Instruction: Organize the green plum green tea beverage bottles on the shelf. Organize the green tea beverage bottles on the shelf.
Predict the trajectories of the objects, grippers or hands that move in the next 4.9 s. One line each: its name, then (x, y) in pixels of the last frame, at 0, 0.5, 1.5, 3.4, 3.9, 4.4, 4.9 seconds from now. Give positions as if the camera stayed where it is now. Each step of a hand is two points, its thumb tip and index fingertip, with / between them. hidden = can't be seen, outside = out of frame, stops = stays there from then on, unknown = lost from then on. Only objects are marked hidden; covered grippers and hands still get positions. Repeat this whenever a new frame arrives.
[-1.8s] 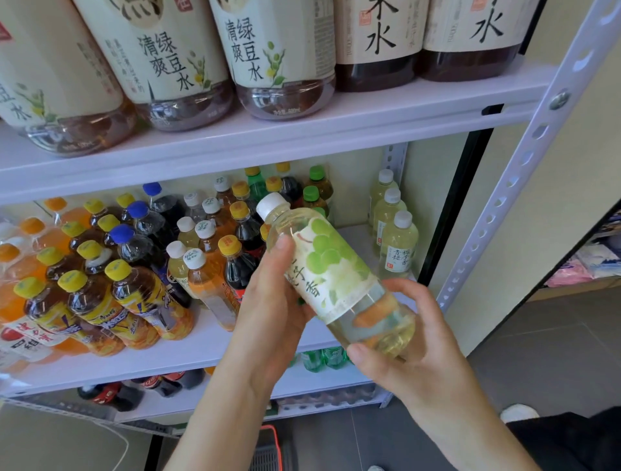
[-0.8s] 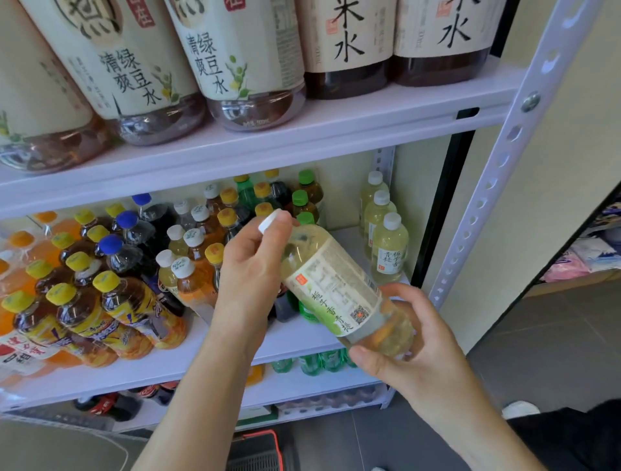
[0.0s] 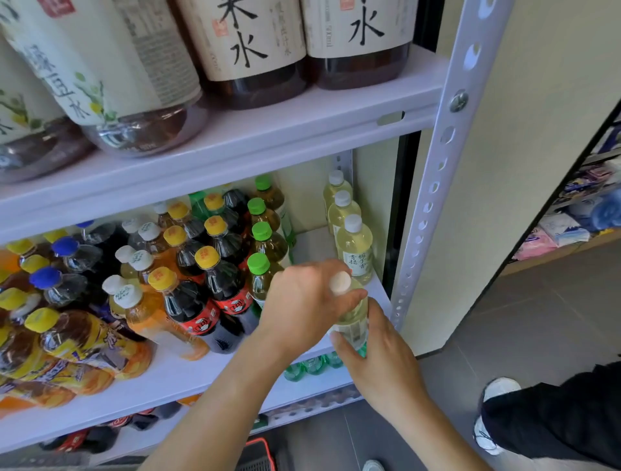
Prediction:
pale green plum tea bottle with white cap: (350, 316) (371, 284) (376, 275) stops
green tea bottle with green cap: (268, 289) (268, 289) (268, 289) (255, 377) (270, 360) (248, 351) (244, 376)
left hand: (363, 288)/(343, 277) (380, 259)/(372, 245) (377, 259)/(378, 228) (208, 304)/(239, 279) (223, 282)/(258, 276) (228, 306)/(221, 271) (148, 286)/(209, 271)
right hand: (331, 330)/(354, 293) (355, 346)/(367, 303) (352, 318)/(366, 291) (274, 347)/(243, 362) unknown

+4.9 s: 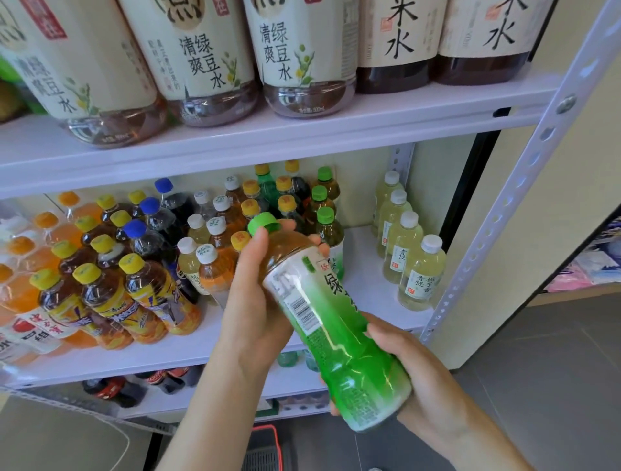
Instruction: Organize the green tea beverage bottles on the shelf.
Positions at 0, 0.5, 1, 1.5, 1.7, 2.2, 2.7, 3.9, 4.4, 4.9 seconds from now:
green tea bottle with green cap: (328, 323) (312, 291) (337, 305) (339, 292) (342, 290) (356, 294) (370, 285) (365, 205) stops
green tea bottle with green cap: (330, 241) (330, 241) (330, 241) (330, 241) (330, 241) (330, 241) (330, 241) (330, 241) (347, 243) (373, 268)
left hand: (271, 229)/(306, 230) (270, 212)/(283, 224) (282, 195)/(284, 219) (294, 201)/(304, 217) (296, 201)/(310, 218) (314, 205)/(314, 230) (366, 214)/(352, 222) (357, 180)/(367, 181) (333, 204)/(333, 199) (375, 218)/(354, 225)
right hand: (361, 332)/(323, 315) (353, 350)/(359, 294) (399, 314)/(347, 352) (404, 327)/(373, 307) (385, 349)/(380, 305) (374, 368)/(390, 287) (385, 322)/(379, 293) (396, 269)/(418, 232) (401, 275)/(403, 243) (352, 316)/(370, 260)

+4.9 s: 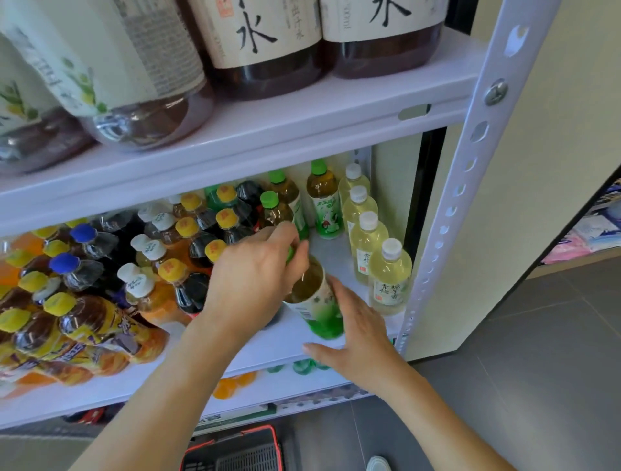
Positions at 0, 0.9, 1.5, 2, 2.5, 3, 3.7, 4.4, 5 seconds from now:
green tea bottle with green cap: (312, 294) (266, 345) (263, 332) (258, 326) (274, 322) (247, 328) (259, 327) (284, 324) (292, 317)
left hand: (306, 239)/(290, 245) (219, 261)/(255, 255) (244, 298)/(231, 268) (254, 286)/(246, 254) (298, 323)/(273, 267) (258, 313)/(270, 291) (256, 279)/(250, 259) (246, 245)/(255, 239) (253, 249)/(267, 250)
right hand: (303, 343)/(322, 276) (273, 415)/(295, 334) (285, 398)/(297, 314) (288, 372)/(288, 329) (289, 371)/(299, 318) (295, 377)/(294, 318) (277, 403)/(301, 331) (293, 381)/(299, 344) (298, 384)/(323, 333)

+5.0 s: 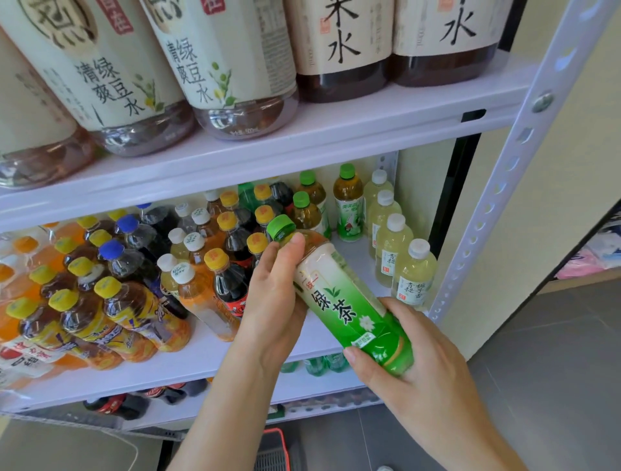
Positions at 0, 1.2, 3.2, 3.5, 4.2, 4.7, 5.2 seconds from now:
green tea bottle with green cap: (340, 299) (362, 230) (354, 217) stops
green tea bottle with green cap: (308, 215) (308, 215) (330, 330) (314, 345) (284, 320) (318, 320) (313, 315)
left hand: (302, 238)/(306, 242) (373, 217)/(345, 188) (266, 220)/(311, 237) (262, 240)/(314, 249) (284, 267)/(258, 229) (299, 269)/(274, 229) (306, 260)/(270, 220)
right hand: (348, 357)/(367, 316) (398, 291)/(404, 247) unknown

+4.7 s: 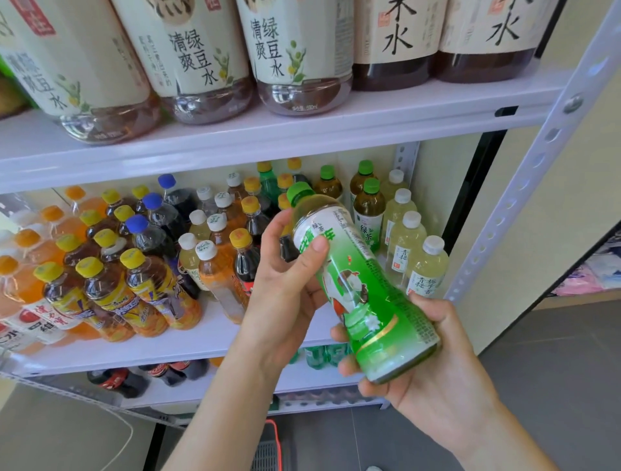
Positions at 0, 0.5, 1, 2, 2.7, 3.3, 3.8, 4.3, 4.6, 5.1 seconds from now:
green tea bottle with green cap: (357, 284) (351, 283) (351, 298) (359, 297) (360, 289) (375, 249) (378, 243) stops
green tea bottle with green cap: (329, 187) (329, 187) (329, 187) (329, 187) (329, 187) (329, 187) (329, 187) (340, 209) (349, 245) (350, 290)
left hand: (333, 244)/(306, 209) (340, 236)/(304, 199) (318, 231)/(327, 219) (331, 225)/(340, 235) (336, 221)/(324, 245) (387, 214)/(368, 213) (389, 194)/(373, 204) (339, 198)/(335, 185) (352, 209)/(342, 202) (310, 180)/(312, 210)
right hand: (409, 303)/(333, 308) (349, 334)/(358, 270) (365, 336)/(346, 289) (370, 349)/(364, 298) (369, 337)/(397, 290) (398, 283)/(410, 242) (400, 281)/(410, 242) (404, 297)/(397, 275) (392, 309)/(391, 281) (359, 322)/(354, 287)

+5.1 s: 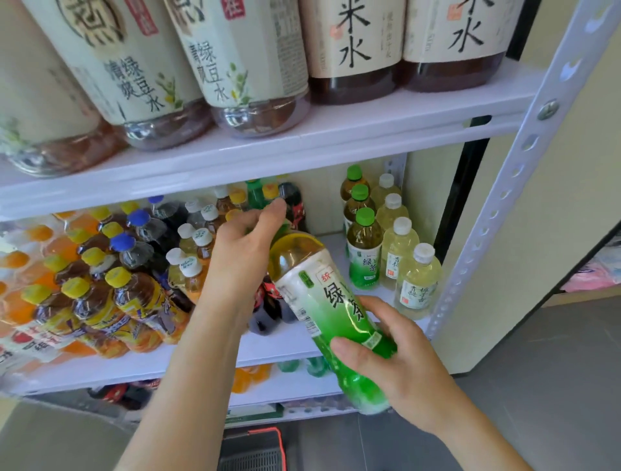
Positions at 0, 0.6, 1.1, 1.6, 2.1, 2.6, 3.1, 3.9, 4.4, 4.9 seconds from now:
green tea bottle with green cap: (325, 311) (326, 314) (329, 288) (306, 307) (290, 296) (289, 311) (290, 309) (327, 305) (350, 286) (371, 276)
left hand: (281, 197)/(287, 226) (292, 239)/(298, 232) (332, 292)/(311, 254) (304, 272)/(335, 276) (250, 253)/(311, 247) (244, 255)/(286, 257) (237, 253)/(286, 251) (282, 238)/(294, 249) (363, 258)/(350, 260) (382, 251)/(374, 242)
right hand: (331, 348)/(331, 307) (324, 344)/(326, 312) (322, 347)/(344, 282) (302, 383)/(309, 305) (339, 343)/(316, 330) (304, 400)/(323, 317) (310, 394)/(321, 335) (342, 380)/(360, 316) (390, 299)/(391, 269) (406, 254)/(408, 233)

